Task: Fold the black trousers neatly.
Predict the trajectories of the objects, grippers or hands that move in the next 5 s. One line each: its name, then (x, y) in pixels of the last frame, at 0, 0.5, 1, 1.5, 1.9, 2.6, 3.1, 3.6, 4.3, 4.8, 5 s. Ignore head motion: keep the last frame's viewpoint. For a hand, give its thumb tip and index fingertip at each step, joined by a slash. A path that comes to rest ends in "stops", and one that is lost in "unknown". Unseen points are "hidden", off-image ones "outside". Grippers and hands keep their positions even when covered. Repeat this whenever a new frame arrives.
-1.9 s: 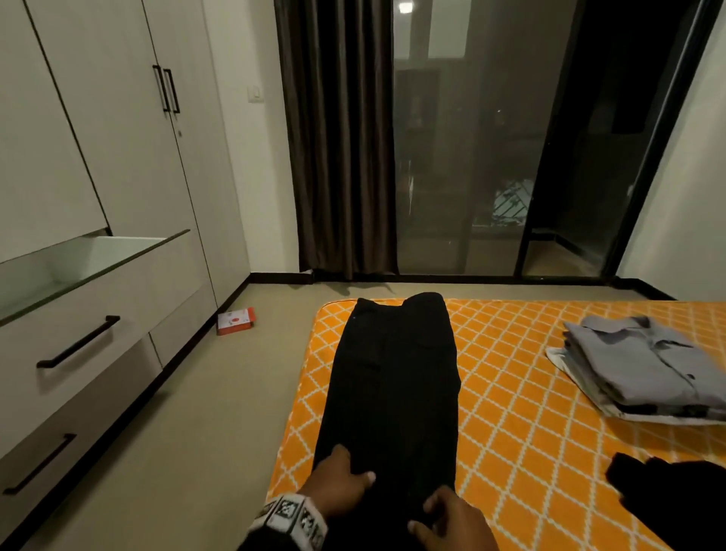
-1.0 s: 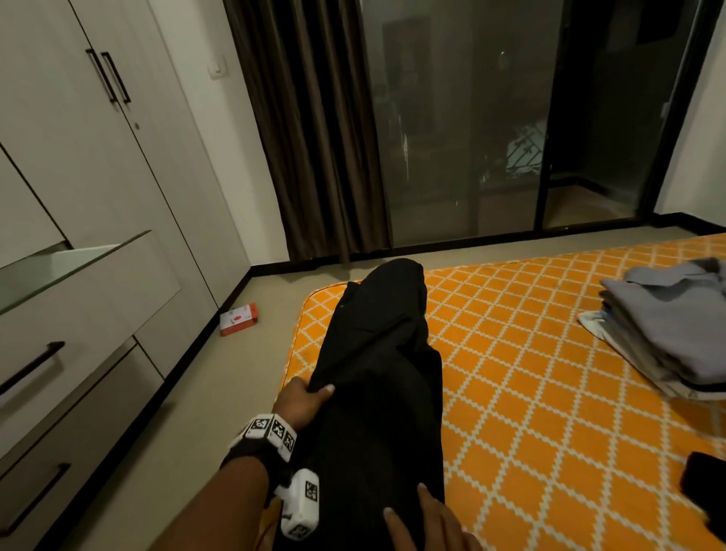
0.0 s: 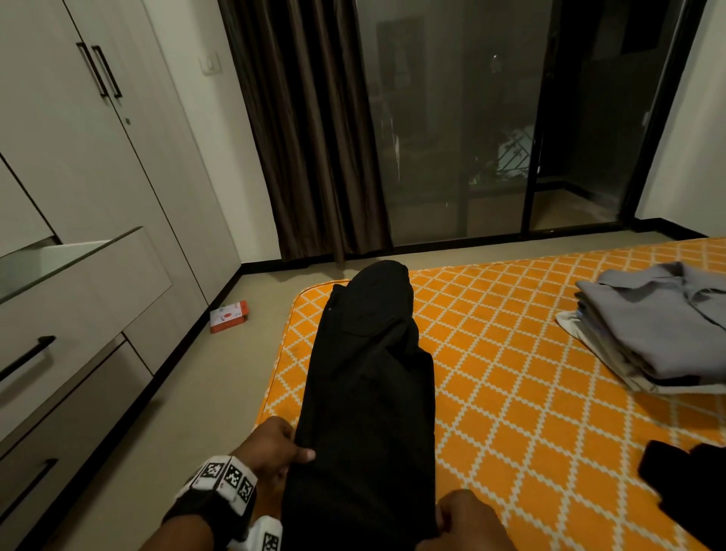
black trousers with red tag: (365, 415) (376, 417) (388, 439) (387, 451) (397, 473) (390, 467) (406, 481) (405, 491) (425, 492) (417, 495) (417, 484)
left hand: (311, 458)/(291, 456) (341, 448)/(317, 423) outside/(355, 503) (368, 505)/(355, 496) (378, 544)/(344, 466) (328, 370)/(317, 380) (401, 375)/(381, 343) (403, 429)/(372, 372) (440, 405)/(431, 371) (417, 390)/(398, 333) (371, 397)/(320, 347)
right hand: (416, 530)/(437, 520) (420, 509)/(454, 510) (444, 525)/(481, 523) (456, 547)/(462, 509) (467, 501)/(507, 468) (441, 483)/(461, 487) (488, 488)/(481, 482) (493, 482)/(487, 467) (534, 490)/(505, 482) (485, 496)/(521, 478) (478, 477)/(515, 480)

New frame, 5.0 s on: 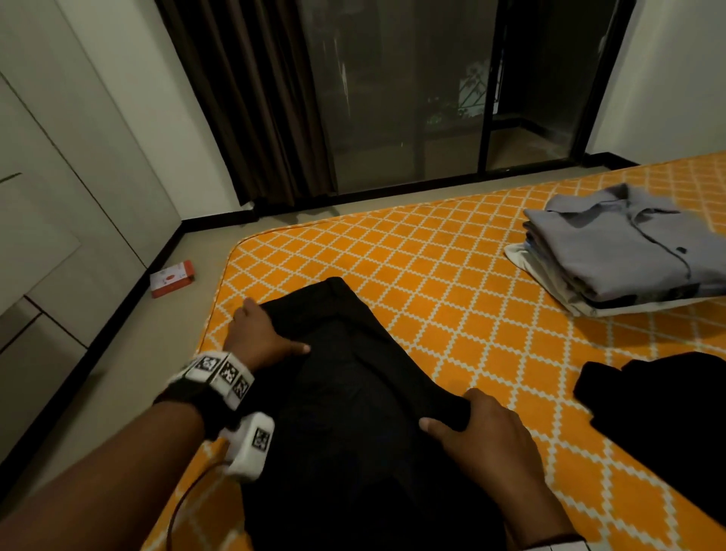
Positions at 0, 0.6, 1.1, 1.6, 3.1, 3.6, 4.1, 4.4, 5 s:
black trousers with red tag: (357, 432) (349, 397) (351, 354) (348, 390) hidden hidden hidden (342, 436) (313, 532)
left hand: (310, 348)/(250, 299) (270, 302)/(259, 300) (341, 450)/(322, 355) (305, 522)/(266, 503) unknown
right hand: (418, 418)/(456, 416) (360, 287)/(381, 289) (354, 417)/(384, 364) (382, 497)/(441, 509) unknown

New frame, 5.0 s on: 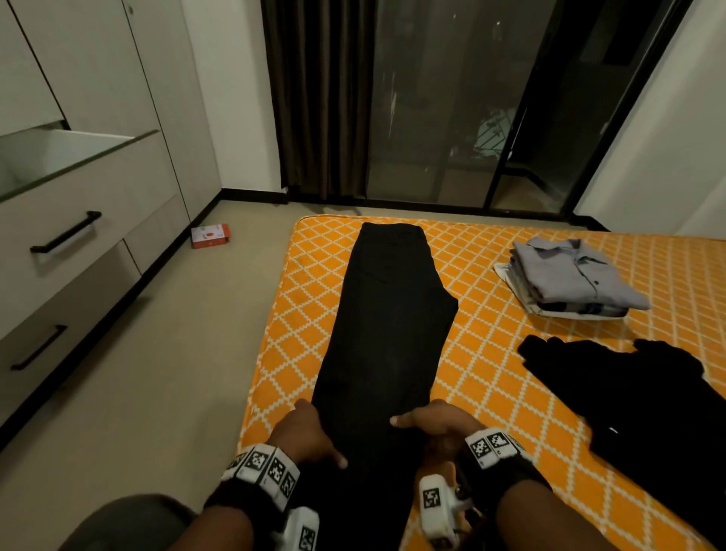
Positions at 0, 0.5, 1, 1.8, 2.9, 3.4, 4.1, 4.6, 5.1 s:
black trousers with red tag: (380, 364) (378, 378) (388, 383) (389, 397) (389, 350) stops
left hand: (348, 464)/(309, 415) (342, 452)/(357, 418) (356, 493)/(370, 442) outside/(333, 524) (357, 442)/(352, 416) (329, 440)/(312, 427) (348, 455)/(361, 359) (330, 461)/(340, 361) (329, 385)/(357, 365)
right hand: (394, 426)/(404, 425) (395, 405)/(396, 395) (410, 432)/(403, 398) (343, 536)/(380, 450) (404, 399)/(401, 387) (401, 388)/(412, 393) (352, 426)/(381, 371) (366, 418)/(399, 371) (429, 435)/(404, 375)

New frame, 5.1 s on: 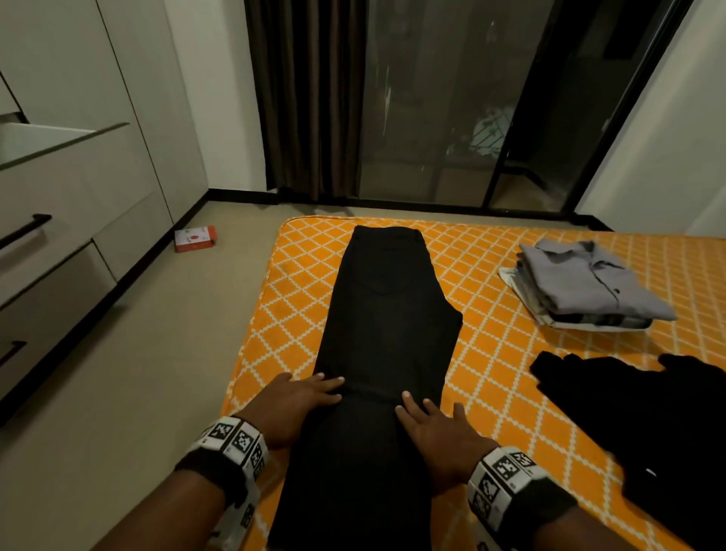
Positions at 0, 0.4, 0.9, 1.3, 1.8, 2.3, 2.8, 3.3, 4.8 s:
black trousers with red tag: (380, 375) (382, 364) (384, 357) (383, 355) (404, 375) (398, 417) (394, 434) (391, 412) (409, 386)
left hand: (311, 419)/(345, 394) (297, 413)/(344, 390) (307, 426)/(346, 388) (311, 419)/(344, 386) (333, 424)/(350, 403) (353, 491)/(347, 463) outside/(312, 506) (316, 457)/(362, 415) (361, 394)/(365, 402)
right hand: (431, 481)/(400, 404) (430, 459)/(397, 401) (414, 417)/(394, 389) (430, 415)/(395, 393) (450, 420)/(445, 430) (455, 477)/(453, 463) (466, 523)/(472, 522) (448, 472)/(411, 426) (468, 420)/(453, 397)

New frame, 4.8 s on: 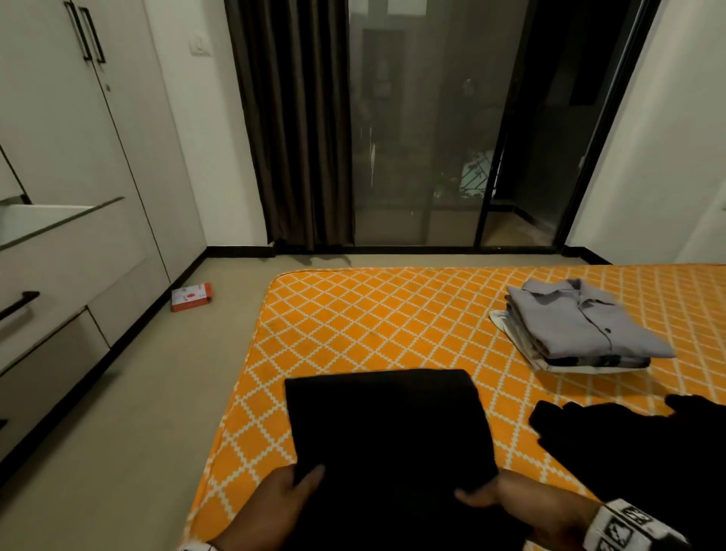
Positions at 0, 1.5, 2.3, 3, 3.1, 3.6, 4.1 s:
black trousers with red tag: (395, 454) (391, 474) (403, 359) (381, 461) (380, 457) (402, 455) (410, 450)
left hand: (339, 469)/(346, 476) (395, 545)/(352, 423) (396, 379)/(423, 370) (350, 481)/(336, 437) (346, 479)/(335, 434) (370, 461)/(336, 435) (364, 474)/(340, 407)
right hand: (461, 489)/(444, 462) (412, 453)/(440, 447) (381, 375)/(382, 371) (423, 409)/(445, 409) (419, 430)/(419, 419) (439, 436)/(477, 452) (437, 458)/(442, 443)

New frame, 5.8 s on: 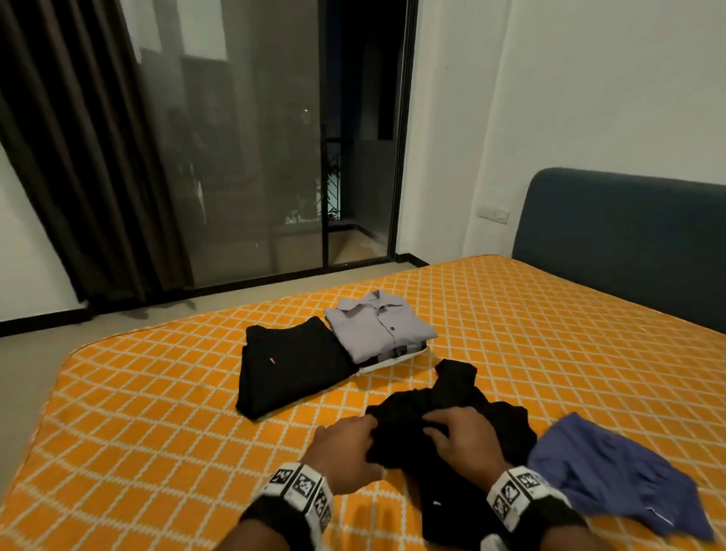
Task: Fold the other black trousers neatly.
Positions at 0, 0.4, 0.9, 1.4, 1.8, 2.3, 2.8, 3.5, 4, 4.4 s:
black trousers with white mark: (448, 449) (425, 458) outside outside outside outside outside outside (48, 520) (118, 456)
left hand: (390, 471)/(380, 425) (359, 420)/(361, 418) (210, 279)/(196, 239) outside outside unknown
right hand: (425, 427)/(419, 420) (403, 266)/(392, 250) (181, 219)/(182, 151) (151, 393)/(200, 403) (116, 328)/(155, 345) (74, 457)/(122, 481) (135, 200)/(155, 226) outside outside (258, 77)/(248, 73)

